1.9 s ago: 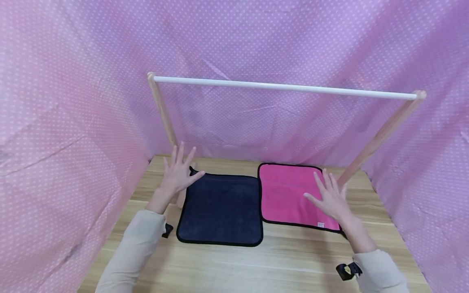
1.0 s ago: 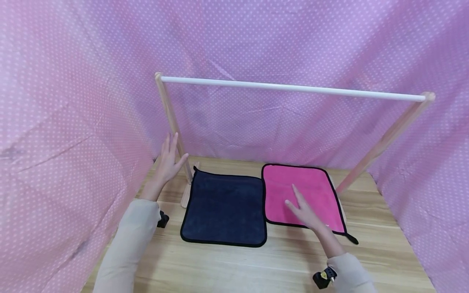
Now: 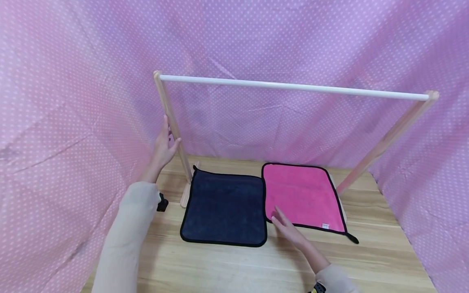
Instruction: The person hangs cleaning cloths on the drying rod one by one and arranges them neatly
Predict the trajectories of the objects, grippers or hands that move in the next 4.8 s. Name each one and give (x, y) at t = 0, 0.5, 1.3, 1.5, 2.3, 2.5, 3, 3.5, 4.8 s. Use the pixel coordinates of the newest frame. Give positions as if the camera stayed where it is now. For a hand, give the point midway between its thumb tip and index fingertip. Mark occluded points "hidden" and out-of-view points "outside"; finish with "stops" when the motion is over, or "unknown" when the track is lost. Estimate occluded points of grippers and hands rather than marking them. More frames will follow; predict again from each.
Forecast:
dark gray cleaning cloth: (225, 208) (225, 208) (224, 207) (224, 207) (224, 207) (224, 206) (222, 206) (224, 204) (248, 173)
right hand: (273, 214) (268, 217) (259, 211) (257, 210) (252, 207) (254, 205) (249, 200) (247, 190) (253, 151)

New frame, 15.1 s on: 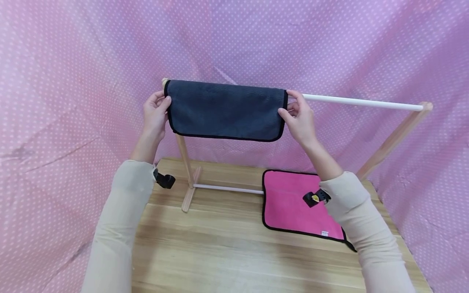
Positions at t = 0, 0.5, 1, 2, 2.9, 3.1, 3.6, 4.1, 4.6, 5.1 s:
left hand: (167, 94) (167, 98) (168, 97) (166, 124) (176, 147) (179, 148) (183, 150) (181, 150) stops
right hand: (282, 99) (284, 99) (284, 100) (281, 132) (280, 155) (280, 158) (281, 171) (282, 184) (293, 194) (303, 200)

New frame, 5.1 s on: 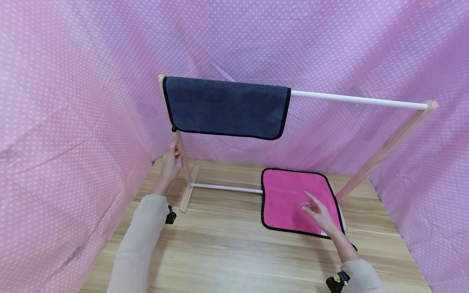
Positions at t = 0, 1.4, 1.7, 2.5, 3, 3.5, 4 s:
right hand: (303, 201) (333, 212) (337, 212) (339, 212) (333, 211) (330, 208) (327, 194)

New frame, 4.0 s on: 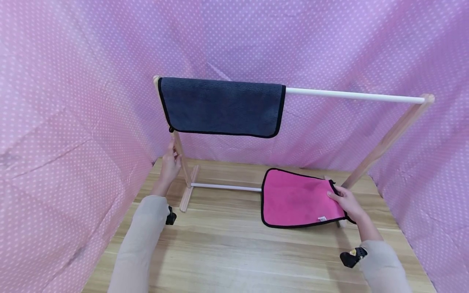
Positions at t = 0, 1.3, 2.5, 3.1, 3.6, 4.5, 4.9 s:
pink cleaning cloth: (300, 199) (320, 179) (347, 138) (358, 110) (356, 104) (356, 110) (355, 110)
left hand: (173, 147) (173, 147) (173, 146) (173, 147) (173, 146) (173, 147) (182, 155)
right hand: (326, 191) (337, 160) (363, 119) (376, 84) (379, 74) (376, 76) (376, 76)

